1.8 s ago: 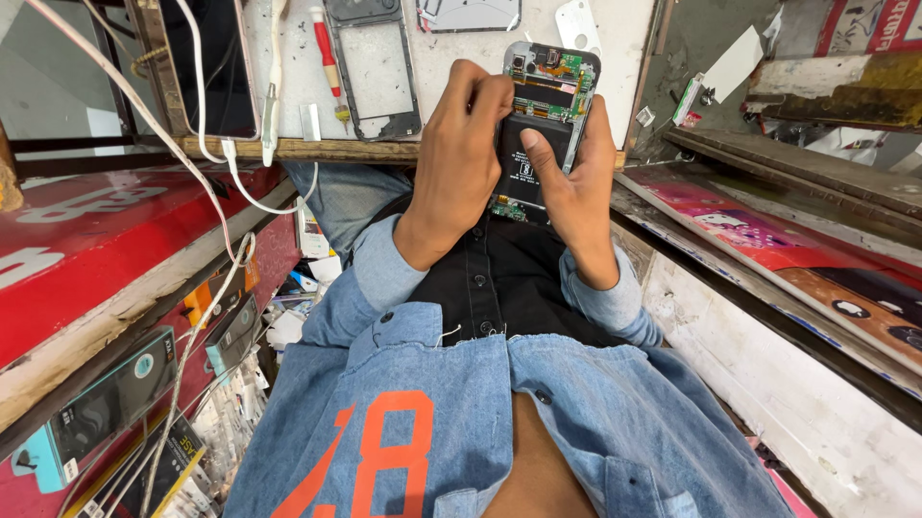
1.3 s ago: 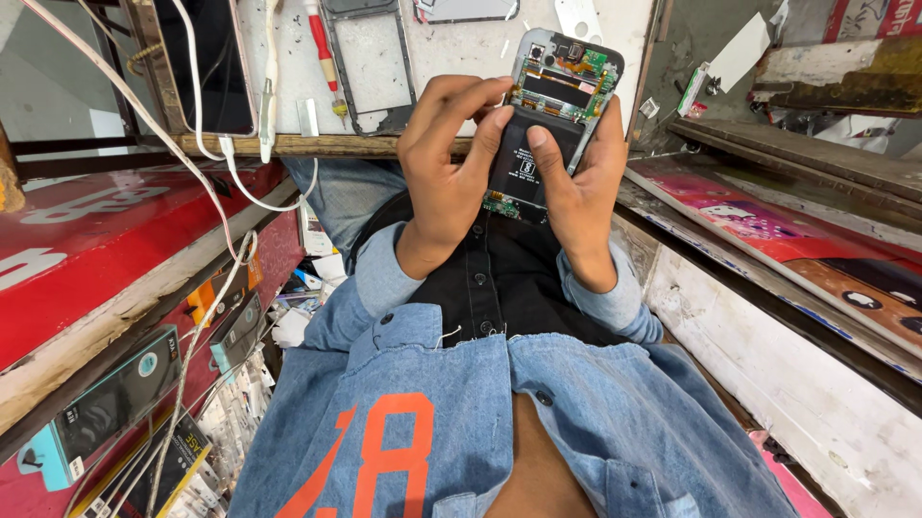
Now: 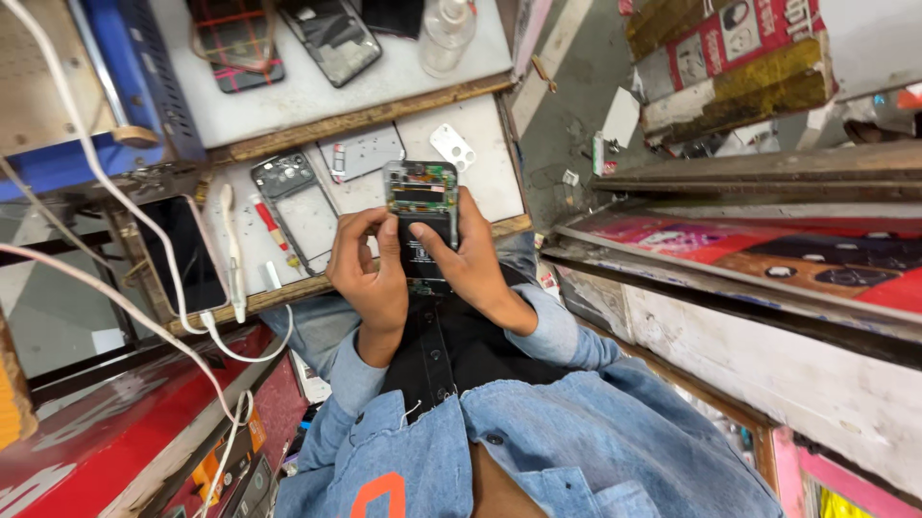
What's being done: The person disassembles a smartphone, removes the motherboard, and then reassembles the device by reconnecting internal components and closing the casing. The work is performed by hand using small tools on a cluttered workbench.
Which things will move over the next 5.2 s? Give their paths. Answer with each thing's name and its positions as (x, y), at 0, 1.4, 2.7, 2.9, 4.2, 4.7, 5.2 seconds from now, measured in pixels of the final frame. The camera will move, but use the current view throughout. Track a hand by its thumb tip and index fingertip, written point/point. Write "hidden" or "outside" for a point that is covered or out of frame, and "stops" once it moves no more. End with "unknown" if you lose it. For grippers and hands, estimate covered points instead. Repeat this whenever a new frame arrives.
opened smartphone with exposed battery and circuit board: (422, 226) (523, 155) (530, 167) (530, 167) (532, 171) (535, 173) (543, 181)
left hand: (391, 220)/(385, 214) (484, 148)/(475, 135) (495, 167)/(483, 154) (496, 167)/(483, 154) (496, 170)/(486, 157) (499, 174)/(488, 162) (497, 177)/(489, 150)
right hand: (415, 226)/(427, 198) (503, 154)/(542, 127) (510, 158)/(557, 139) (511, 158)/(558, 141) (511, 163)/(555, 143) (514, 165)/(558, 148) (520, 174)/(564, 149)

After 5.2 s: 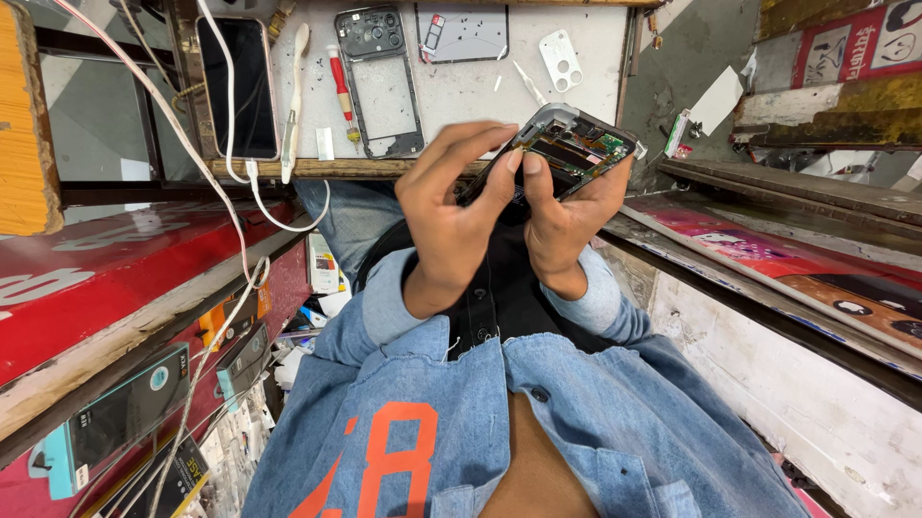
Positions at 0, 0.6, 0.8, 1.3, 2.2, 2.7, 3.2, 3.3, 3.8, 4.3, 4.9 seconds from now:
opened smartphone with exposed battery and circuit board: (559, 161) (548, 162) (547, 160) (562, 166) (569, 196) (564, 190) (572, 182) (575, 182) (574, 181) (572, 183) (577, 188)
left hand: (514, 155)/(507, 125) (505, 158)/(505, 130) (506, 151)/(502, 127) (510, 162)/(507, 139) (515, 185)/(512, 160) (515, 177)/(516, 149) (519, 177)/(517, 148) (524, 176)/(521, 150) (519, 187)/(528, 164) (523, 180)/(524, 159) (510, 194)/(525, 173)
right hand: (535, 156)/(581, 132) (523, 155)/(560, 131) (525, 150)/(565, 120) (534, 165)/(592, 138) (529, 191)/(588, 184) (531, 189)/(596, 174) (544, 181)/(610, 161) (547, 180)/(608, 160) (546, 179)/(604, 159) (545, 181)/(601, 163) (541, 188)/(604, 176)

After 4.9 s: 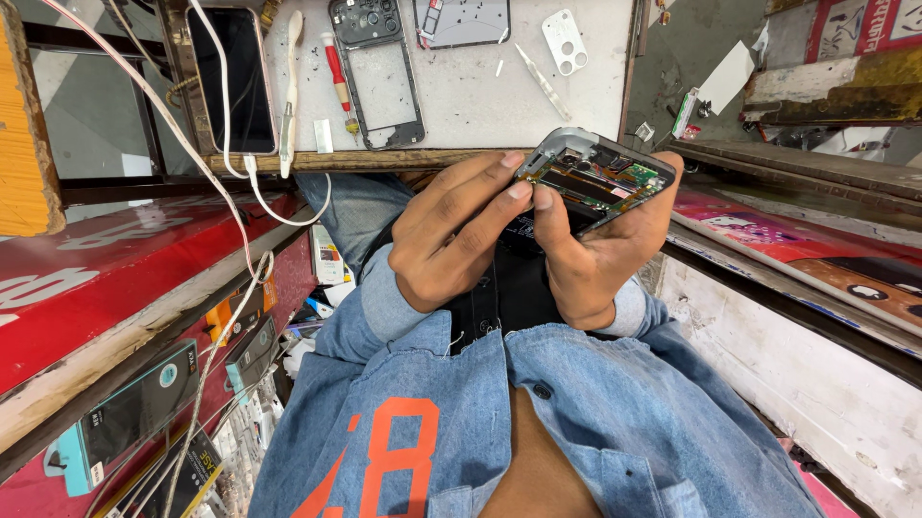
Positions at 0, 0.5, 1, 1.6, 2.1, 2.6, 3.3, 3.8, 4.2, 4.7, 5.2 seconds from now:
opened smartphone with exposed battery and circuit board: (579, 190) (564, 180) (556, 170) (570, 169) (571, 173) (570, 179) (569, 180) (580, 185) (591, 229) (593, 246) (589, 202)
left hand: (506, 198)/(520, 177) (508, 178)/(516, 155) (504, 156)/(492, 154) (514, 175)/(505, 156) (511, 170)/(503, 145) (513, 174)/(503, 147) (516, 177)/(508, 147) (519, 192)/(512, 159) (516, 215)/(518, 196) (520, 229)/(520, 212) (518, 200)/(515, 183)
right hand: (541, 188)/(609, 175) (537, 171)/(599, 157) (533, 161)/(599, 131) (544, 164)/(609, 148) (542, 169)/(601, 160) (533, 174)/(585, 166) (531, 169)/(596, 173) (534, 176)/(602, 173) (550, 223)/(649, 213) (552, 244)/(653, 235) (554, 192)/(625, 180)

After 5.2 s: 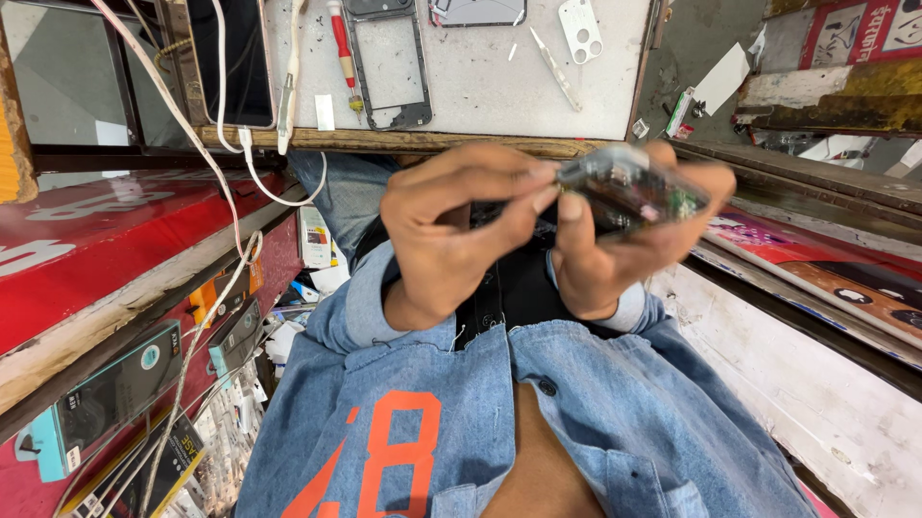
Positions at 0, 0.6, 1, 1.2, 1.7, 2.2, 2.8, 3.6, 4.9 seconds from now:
opened smartphone with exposed battery and circuit board: (612, 201) (560, 177) (562, 173) (561, 174) (555, 176) (559, 173) (553, 161) stops
left hand: (540, 197)/(539, 179) (515, 165)/(519, 143) (514, 161)/(514, 137) (512, 159)/(513, 140) (510, 154)/(507, 145) (515, 151)/(513, 139) (514, 139)/(509, 127) (499, 163)/(497, 152) (507, 161)/(496, 152)
right hand: (575, 190)/(648, 180) (551, 159)/(601, 137) (544, 150)/(596, 130) (542, 155)/(594, 131) (534, 155)/(587, 129) (539, 150)/(593, 125) (537, 135)/(591, 111) (533, 131)/(583, 103) (537, 131)/(595, 103)

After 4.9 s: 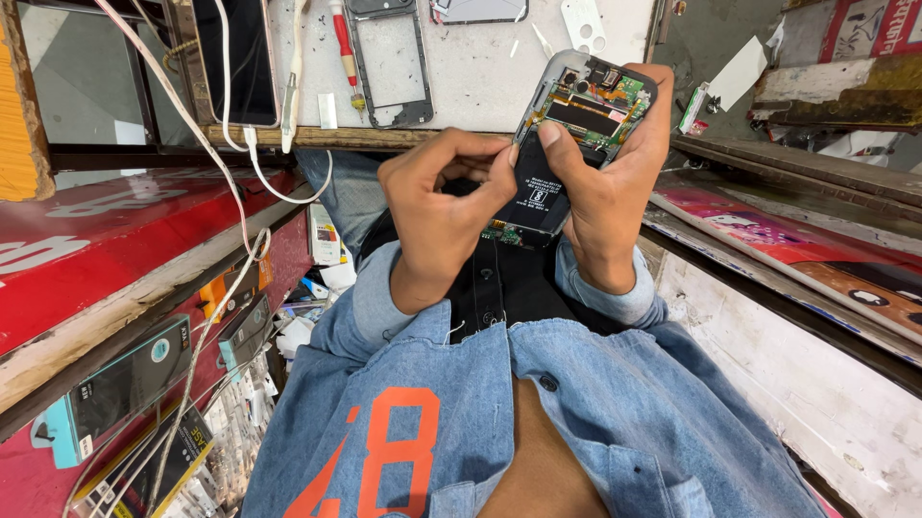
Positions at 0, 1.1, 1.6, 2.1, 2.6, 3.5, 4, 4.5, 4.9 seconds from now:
opened smartphone with exposed battery and circuit board: (563, 148) (562, 146) (574, 143) (501, 119) (495, 177) (509, 189) stops
left hand: (513, 153)/(502, 144) (515, 134)/(513, 127) (524, 147)/(528, 123) (468, 119)/(433, 70) (500, 160)/(434, 61) (521, 186)/(475, 100) (524, 189)/(482, 107) (524, 198)/(490, 104) (523, 195)/(490, 99)
right hand: (544, 124)/(603, 95) (541, 119)/(604, 94) (560, 109)/(622, 80) (613, 126)/(626, 78) (567, 162)/(575, 116) (570, 142)/(577, 135) (577, 147)/(584, 133) (598, 147)/(589, 130) (590, 143)/(586, 125)

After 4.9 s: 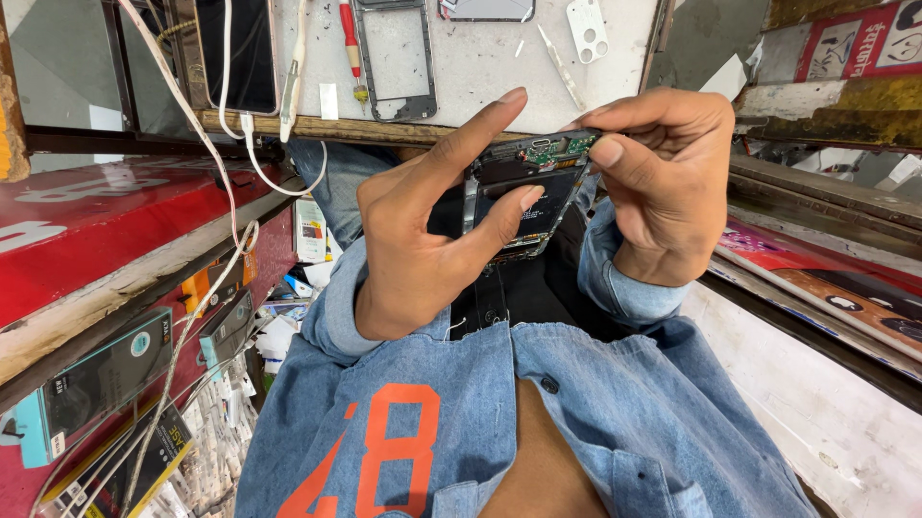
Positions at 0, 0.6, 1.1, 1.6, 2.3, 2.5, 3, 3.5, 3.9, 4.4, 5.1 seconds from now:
opened smartphone with exposed battery and circuit board: (526, 191) (520, 194) (517, 182) (516, 183) (515, 182) (512, 180) (518, 175) (525, 173) (527, 166) stops
left hand: (538, 192)/(514, 94) (533, 179)/(509, 106) (529, 160)/(512, 119) (531, 163)/(515, 123) (529, 160)/(507, 122) (526, 159)/(505, 122) (532, 160)/(509, 122) (539, 170)/(526, 119) (540, 158)/(527, 104) stops
right hand: (600, 144)/(597, 126) (588, 144)/(602, 125) (579, 149)/(587, 119) (584, 135)/(587, 123) (570, 133)/(586, 112) (566, 131)/(581, 121) (570, 128)/(582, 118) (585, 114)/(596, 109) (571, 107)/(581, 101) (567, 111)/(585, 102) (562, 106)/(577, 100)

